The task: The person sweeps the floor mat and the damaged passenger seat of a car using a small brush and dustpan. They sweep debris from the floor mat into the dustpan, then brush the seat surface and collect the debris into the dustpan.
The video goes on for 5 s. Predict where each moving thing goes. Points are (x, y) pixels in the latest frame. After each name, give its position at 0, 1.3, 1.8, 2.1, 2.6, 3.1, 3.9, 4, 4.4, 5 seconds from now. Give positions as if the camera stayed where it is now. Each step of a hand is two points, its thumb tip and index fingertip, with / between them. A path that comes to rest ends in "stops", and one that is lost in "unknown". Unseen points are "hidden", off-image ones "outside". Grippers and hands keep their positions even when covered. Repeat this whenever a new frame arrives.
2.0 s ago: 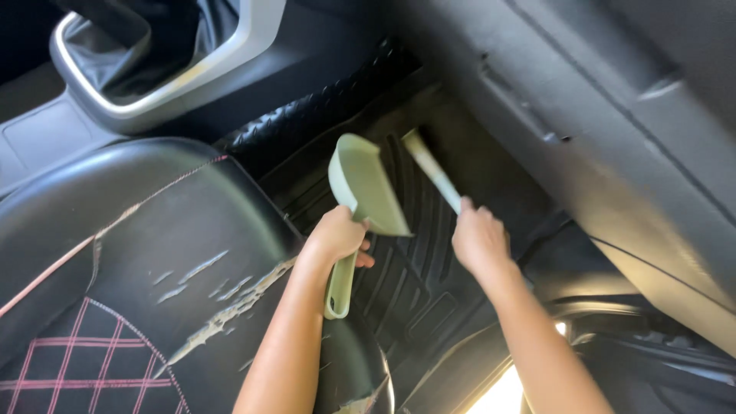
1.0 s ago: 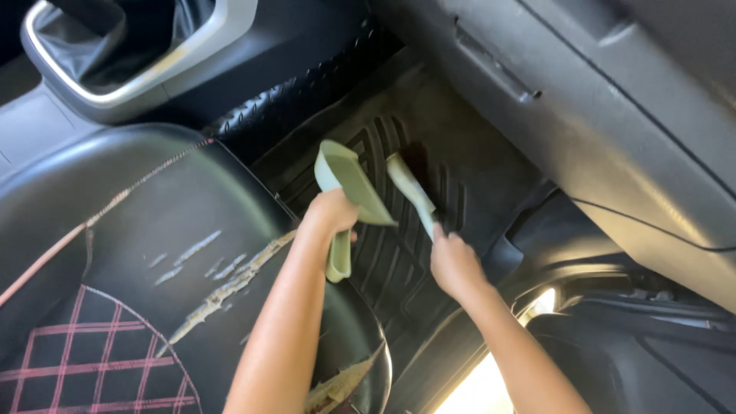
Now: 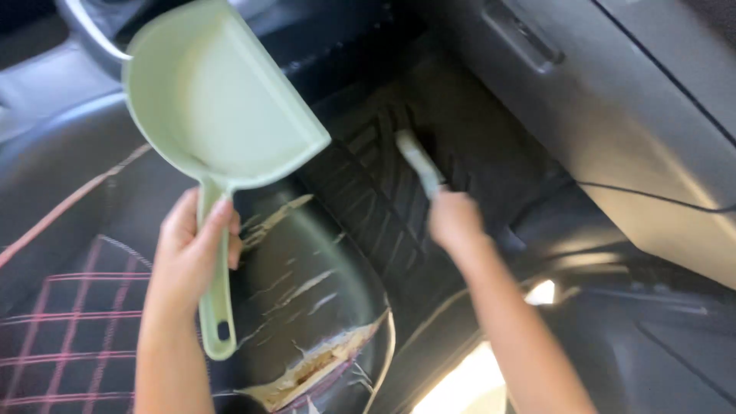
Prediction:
pale green plastic dustpan: (219, 121) (243, 79) (247, 84) (246, 86) (255, 87) (250, 109) (263, 101) (260, 102) (249, 108) (236, 147)
pale green hand brush with dark bristles: (425, 170) (354, 187) (368, 180) (478, 120) (479, 164) (423, 221) (481, 209) (494, 194) (427, 314) (450, 319)
left hand: (227, 202)/(226, 219) (219, 173)/(231, 179) (221, 173)/(236, 178) (220, 171)/(231, 181) (234, 174)/(239, 185) (192, 179)/(192, 204) (228, 171)/(236, 173) (228, 170)/(234, 175) (221, 173)/(228, 175) (234, 199)/(234, 206)
right hand: (443, 204)/(441, 209) (388, 220)/(376, 198) (396, 222)/(385, 200) (497, 172)/(497, 149) (504, 218)/(506, 189) (440, 302)/(439, 259) (523, 269)/(511, 237) (508, 244)/(506, 227) (518, 388)/(472, 336) (525, 394)/(498, 345)

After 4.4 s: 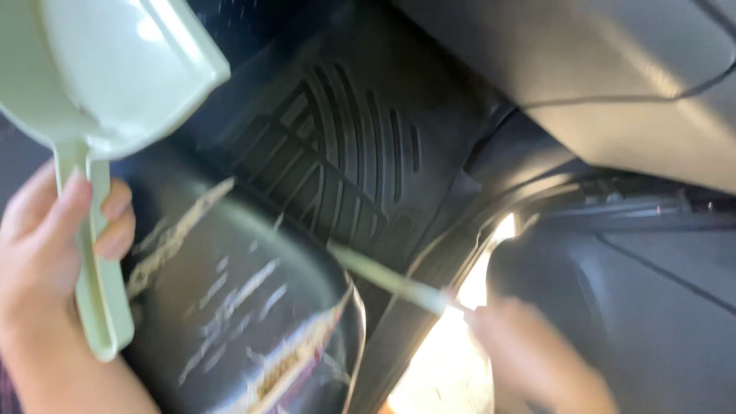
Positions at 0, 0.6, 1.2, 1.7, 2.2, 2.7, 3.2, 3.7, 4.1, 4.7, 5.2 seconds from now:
pale green plastic dustpan: (98, 83) (96, 140) (60, 289) (12, 389) outside outside outside outside outside outside outside
pale green hand brush with dark bristles: (397, 283) (421, 283) (432, 219) (399, 250) (120, 332) outside (149, 310) (395, 330) (413, 331) (198, 351) outside
left hand: (81, 179)/(101, 180) (119, 210)/(123, 218) (94, 400)/(109, 369) outside outside outside outside outside outside outside outside
right hand: (501, 335)/(447, 294) (508, 339)/(474, 296) (471, 284)/(467, 250) (475, 312)/(456, 267) outside/(234, 387) (190, 369)/(92, 319) (347, 404)/(275, 349) outside/(502, 382) outside/(553, 400) outside/(352, 385) outside

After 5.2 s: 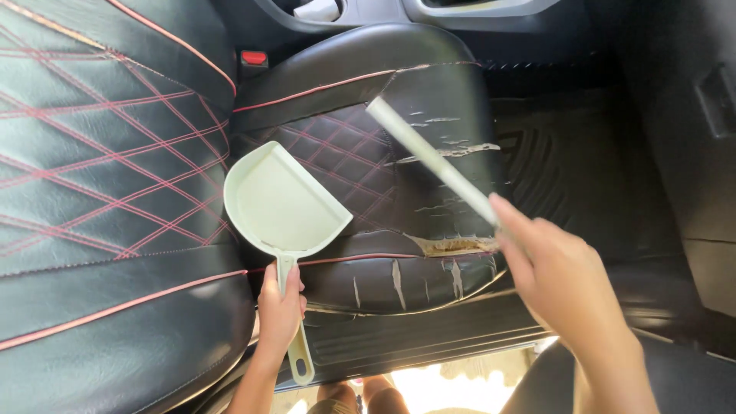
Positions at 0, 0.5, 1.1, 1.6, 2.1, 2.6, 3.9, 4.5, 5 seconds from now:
pale green plastic dustpan: (284, 214) (287, 227) (286, 232) (305, 251) (303, 251) (315, 263) (309, 242) (313, 233) (305, 234)
pale green hand brush with dark bristles: (435, 161) (374, 182) (303, 109) (285, 159) (278, 179) (293, 203) (503, 196) (463, 166) (458, 174)
left hand: (293, 267)/(296, 277) (297, 283)/(300, 289) (304, 295)/(291, 280) (308, 312)/(308, 299) (307, 307)/(307, 297) (316, 317)/(319, 309) (313, 302)/(314, 297) (319, 289)/(320, 292) (311, 292)/(312, 292)
right hand: (504, 246)/(495, 202) (471, 231)/(446, 197) (393, 160)/(366, 127) (382, 189)/(334, 168) (367, 190)/(319, 182) (390, 224)/(347, 211) (598, 285)/(583, 231) (522, 247)/(510, 203) (547, 254)/(527, 207)

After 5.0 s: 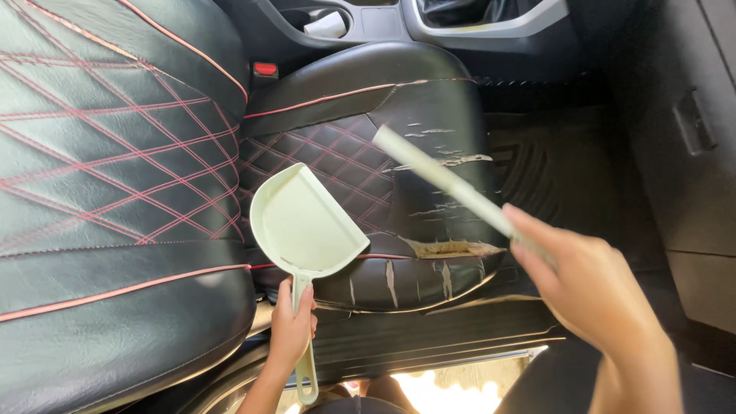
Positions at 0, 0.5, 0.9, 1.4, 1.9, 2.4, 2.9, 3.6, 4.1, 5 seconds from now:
pale green hand brush with dark bristles: (446, 181) (366, 241) (370, 251) (495, 215) (387, 259) (400, 289) (463, 221) (377, 241) (384, 270) (436, 80)
left hand: (308, 287)/(309, 288) (304, 291)/(306, 292) (309, 291)/(309, 290) (301, 304)/(301, 292) (303, 301)/(301, 289) (303, 291)/(300, 289) stops
right hand: (524, 255)/(508, 212) (434, 307)/(417, 271) (435, 330)/(421, 286) (554, 306)/(552, 266) (460, 351)/(450, 301) (454, 388)/(447, 336) (477, 318)/(487, 279) (428, 319)/(421, 281) (450, 350)/(440, 312) (457, 160)/(464, 130)

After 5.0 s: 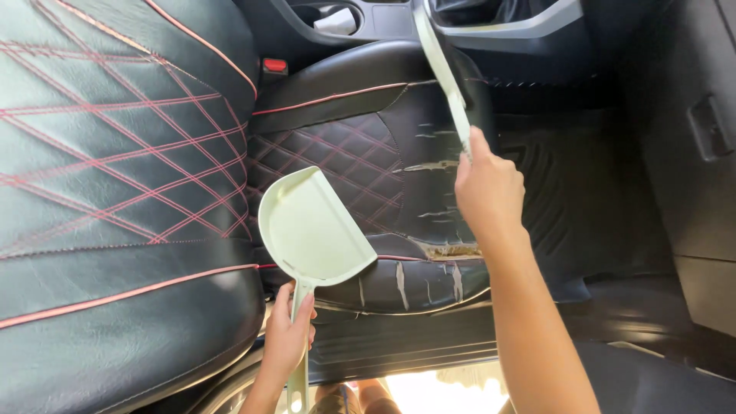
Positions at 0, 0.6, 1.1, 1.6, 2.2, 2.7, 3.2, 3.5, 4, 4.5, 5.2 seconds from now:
pale green plastic dustpan: (312, 240) (304, 237) (298, 242) (300, 240) (328, 224) (381, 223) (421, 212) (434, 226) (455, 209) (531, 143) (544, 145)
pale green hand brush with dark bristles: (446, 80) (382, 116) (334, 108) (325, 165) (361, 200) (692, 180) (576, 248) (525, 262) (612, 243) (524, 242) (523, 218)
left hand: (309, 294)/(309, 287) (305, 291)/(303, 285) (306, 295)/(304, 289) (307, 293)/(305, 287) (333, 276)/(333, 278) (374, 280)/(370, 278) (412, 274)/(409, 264) (415, 281)/(414, 270) (432, 259)/(430, 248) (515, 170)/(506, 166) (529, 169)/(515, 156)
right hand: (466, 162)/(473, 131) (420, 188)/(420, 158) (390, 175)/(370, 139) (383, 222)/(364, 190) (429, 271)/(414, 238) (675, 295)/(705, 270) (593, 313)/(589, 299) (545, 309)/(541, 301) (613, 275)/(613, 273) (525, 285)/(528, 280) (522, 255)/(522, 248)

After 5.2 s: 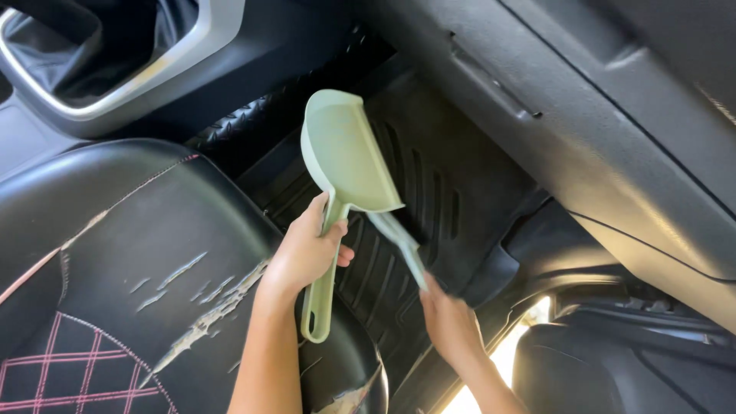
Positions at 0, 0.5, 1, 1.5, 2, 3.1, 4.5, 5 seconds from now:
pale green plastic dustpan: (345, 168) (339, 172) (335, 161) (342, 163) (351, 163) (309, 277) outside outside
pale green hand brush with dark bristles: (401, 239) (424, 177) (443, 120) (420, 256) (422, 298) (431, 342) (344, 323) (159, 399)
left hand: (341, 223)/(325, 199) (336, 221)/(322, 199) (335, 208)/(317, 187) (340, 216)/(326, 194) (339, 215)/(346, 190) (290, 379)/(284, 319) outside outside
right hand: (423, 295)/(423, 275) (436, 226)/(445, 220) (457, 166)/(461, 155) (470, 297)/(463, 282) (443, 378)/(453, 340) (457, 408)/(464, 384) outside/(433, 356) outside

